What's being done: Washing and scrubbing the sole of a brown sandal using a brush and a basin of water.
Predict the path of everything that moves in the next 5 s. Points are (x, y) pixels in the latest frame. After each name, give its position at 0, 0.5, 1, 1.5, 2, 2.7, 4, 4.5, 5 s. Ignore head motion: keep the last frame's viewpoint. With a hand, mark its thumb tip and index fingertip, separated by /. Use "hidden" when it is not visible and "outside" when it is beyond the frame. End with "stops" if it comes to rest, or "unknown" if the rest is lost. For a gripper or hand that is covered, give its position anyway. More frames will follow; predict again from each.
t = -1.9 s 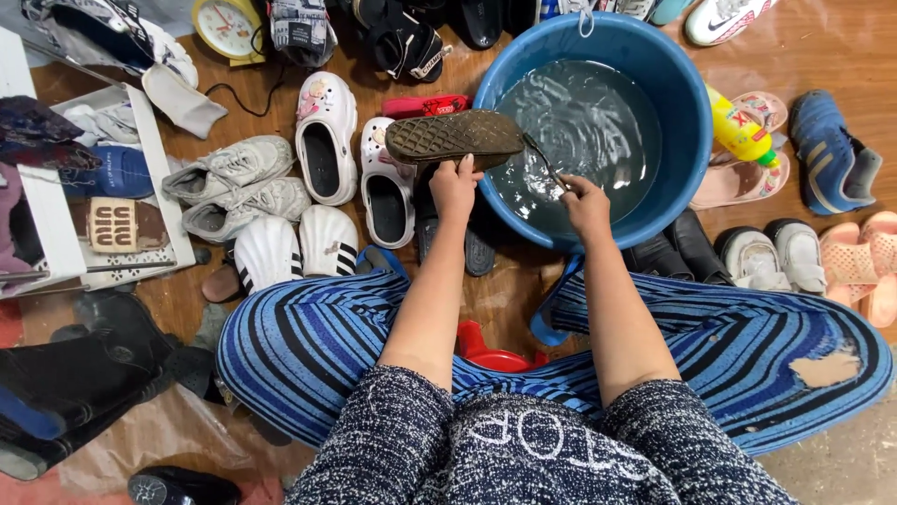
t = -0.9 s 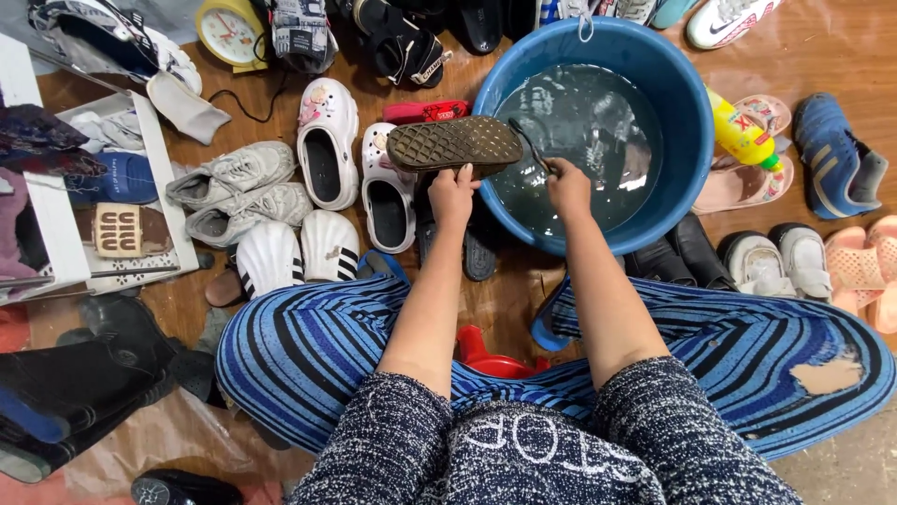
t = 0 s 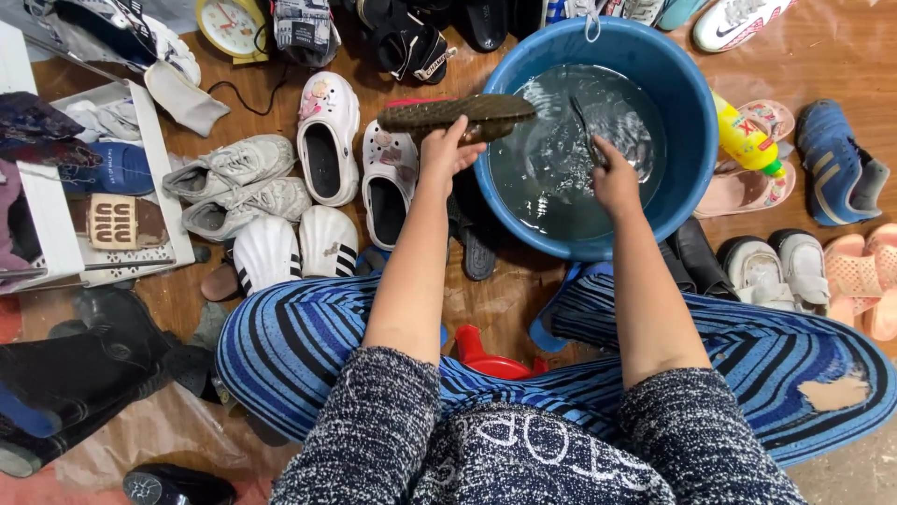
brown sandal: (457, 115) (472, 99) (466, 101) (461, 101) (463, 98) (462, 99) (482, 111) stops
small dark scrubbing brush: (586, 133) (566, 132) (575, 152) (524, 153) (531, 141) (547, 143) (550, 128) (535, 126) (526, 121)
left hand: (462, 118)/(457, 132) (492, 124)/(490, 133) (485, 131)/(488, 139) (481, 130)/(477, 146) (482, 128)/(477, 138) (480, 132)/(476, 138) (499, 143)/(492, 152) (506, 147)/(503, 146) (506, 149)/(500, 137)
right hand: (599, 172)/(593, 139) (580, 178)/(572, 140) (586, 192)/(583, 162) (529, 185)/(526, 147) (545, 186)/(535, 155) (573, 183)/(559, 152) (568, 173)/(555, 139) (549, 171)/(540, 135) (544, 173)/(536, 135)

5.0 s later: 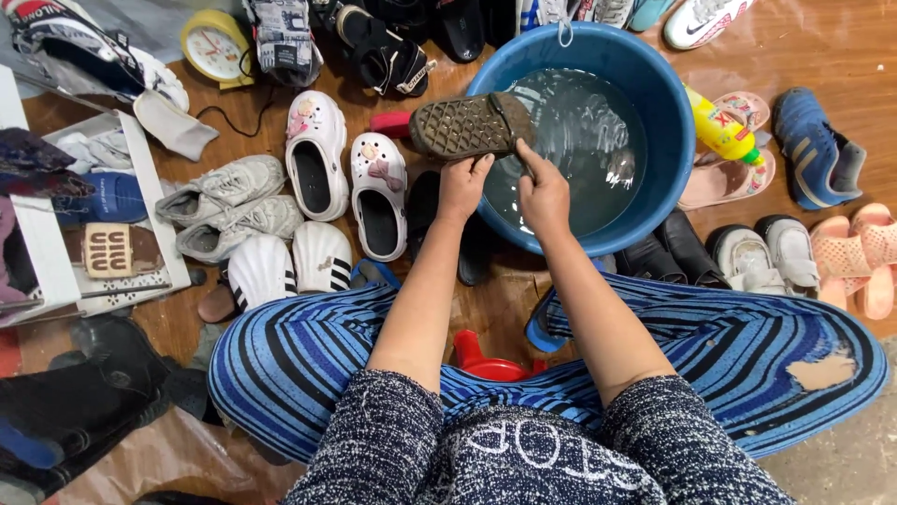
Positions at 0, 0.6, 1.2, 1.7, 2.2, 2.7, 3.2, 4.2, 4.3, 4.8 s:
brown sandal: (471, 126) (458, 127) (437, 144) stops
small dark scrubbing brush: (509, 130) (548, 153) (507, 173) (517, 174) (506, 183) (514, 176) (502, 178) (485, 170) stops
left hand: (492, 158)/(486, 148) (475, 157)/(469, 165) (463, 163)/(455, 178) (459, 170)/(443, 161) stops
right hand: (531, 180)/(520, 144) (561, 192)/(554, 163) (528, 211)/(517, 183) (536, 210)/(526, 184) (534, 214)/(518, 191) (541, 206)/(529, 188) (529, 208)/(516, 189) (479, 207)/(489, 179) stops

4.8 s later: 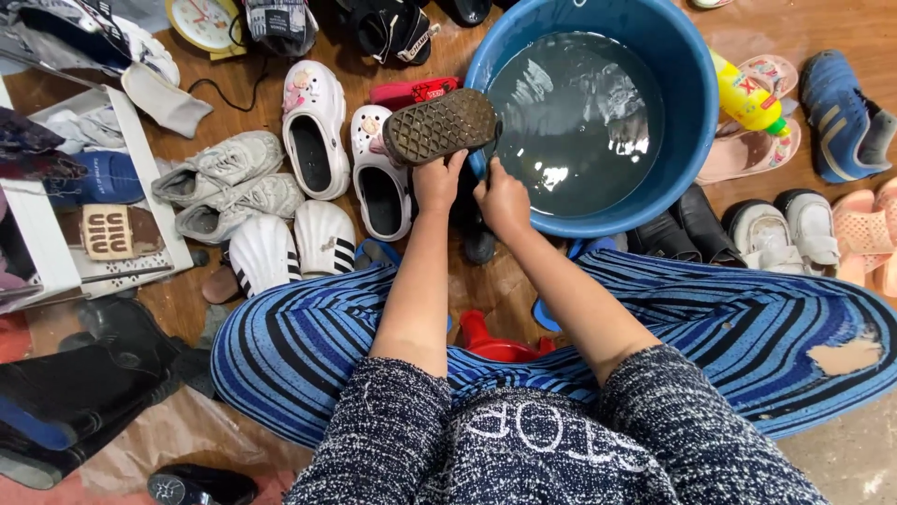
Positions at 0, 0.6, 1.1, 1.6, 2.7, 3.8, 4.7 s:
small dark scrubbing brush: (493, 150) (486, 126) (499, 135) (536, 150) (541, 145) (498, 151) (477, 167)
right hand: (483, 184)/(496, 160) (486, 159)/(490, 128) (500, 170)/(501, 140) (534, 176)/(536, 157) (540, 176)/(544, 158) (498, 185)/(502, 163) (481, 195)/(483, 169)

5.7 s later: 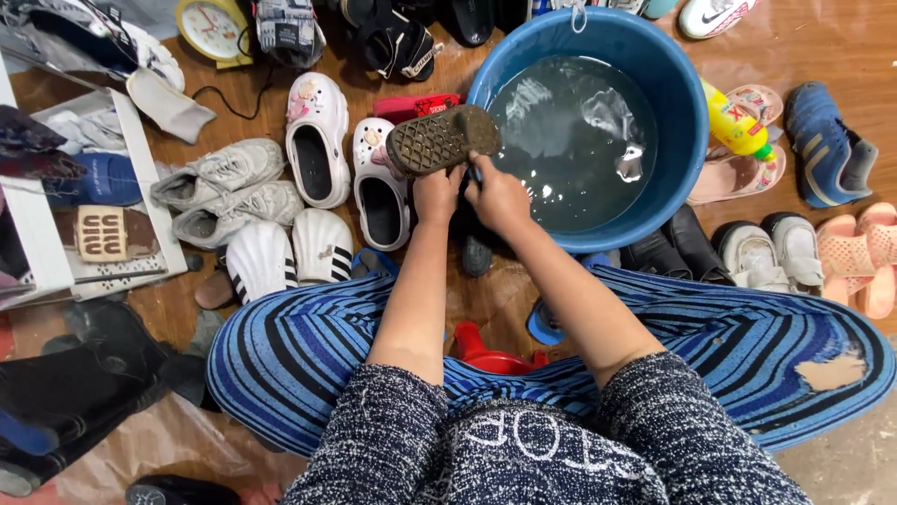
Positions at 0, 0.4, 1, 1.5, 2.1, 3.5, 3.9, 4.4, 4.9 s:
brown sandal: (442, 139) (442, 138) (444, 136) (464, 105) (445, 103) (441, 109) (474, 124) (482, 177) (468, 161)
small dark scrubbing brush: (468, 144) (462, 139) (484, 163) (494, 154) (548, 171) (516, 158) (536, 161) (502, 190) (485, 184)
left hand: (459, 168)/(442, 154) (457, 171)/(444, 155) (463, 163)/(439, 147) (471, 133)/(455, 134) (455, 140)/(436, 138) (462, 137)/(447, 147) (467, 135)/(468, 125) (465, 148)/(463, 153) (443, 143)/(419, 152)
right hand: (472, 187)/(476, 160) (466, 174)/(471, 151) (486, 202)/(490, 178) (501, 187)/(499, 158) (551, 195)/(552, 176) (517, 195)/(521, 169) (545, 194)/(541, 162) (511, 228)/(510, 199) (490, 223)/(490, 195)

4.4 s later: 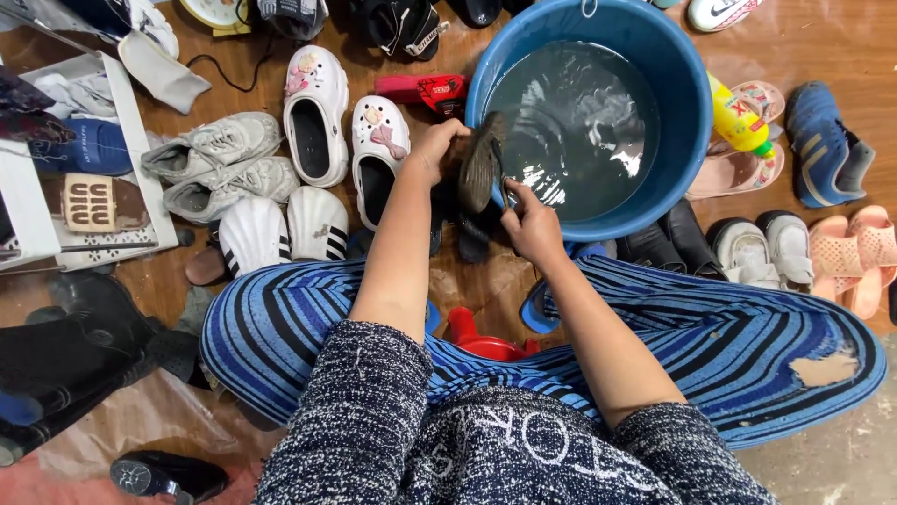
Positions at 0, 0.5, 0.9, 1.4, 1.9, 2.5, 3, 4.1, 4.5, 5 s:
brown sandal: (481, 161) (467, 144) (466, 124) (470, 124) (468, 131) (477, 138) (472, 137) (469, 127) (470, 127) (457, 129)
small dark scrubbing brush: (500, 174) (484, 168) (571, 137) (521, 140) (491, 146) (472, 141) (490, 145) (487, 142) (502, 148) (558, 167)
left hand: (465, 130)/(463, 135) (443, 122)/(418, 132) (431, 125)/(429, 117) (441, 119)/(437, 122) (444, 123)/(425, 122) (447, 132)/(435, 123) (451, 134)/(433, 118) (448, 123)/(444, 120) (447, 124)/(444, 124) (431, 116)/(409, 113)
right hand: (508, 213)/(508, 184) (486, 208)/(488, 180) (565, 169)/(576, 144) (518, 179)/(515, 140) (493, 190)/(495, 152) (481, 190)/(478, 148) (492, 192)/(493, 152) (500, 187)/(497, 148) (508, 194)/(508, 156) (552, 194)/(559, 176)

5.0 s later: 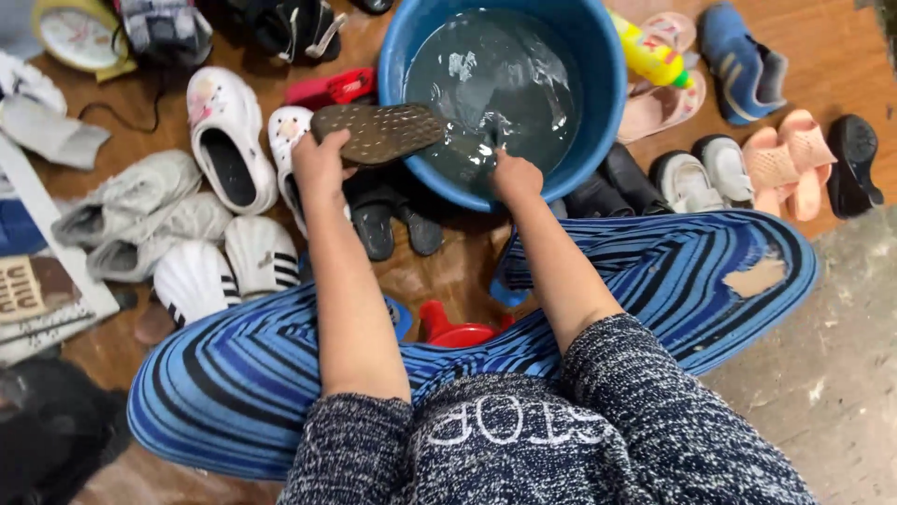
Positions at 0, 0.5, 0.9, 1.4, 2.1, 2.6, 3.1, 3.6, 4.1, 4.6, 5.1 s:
small dark scrubbing brush: (495, 144) (416, 143) (383, 147) (433, 145) (496, 138) (398, 144) (416, 139) (405, 154) (421, 148) (419, 154) (692, 75)
left hand: (345, 126)/(324, 128) (354, 127)/(339, 129) (351, 131)/(344, 136) (348, 142)/(336, 146) (347, 141)/(339, 146) (346, 144)/(343, 150) (345, 144)/(342, 149) (345, 139)/(338, 143) (340, 136)/(335, 139) (345, 138)/(333, 141) (349, 136)/(335, 138)
right hand: (495, 173)/(499, 153) (433, 188)/(427, 151) (395, 197)/(395, 160) (445, 188)/(442, 158) (502, 162)/(498, 154) (421, 180)/(411, 149) (433, 177)/(424, 142) (426, 197)/(416, 159) (435, 185)/(427, 150) (433, 190)/(429, 157) (684, 74)/(693, 67)

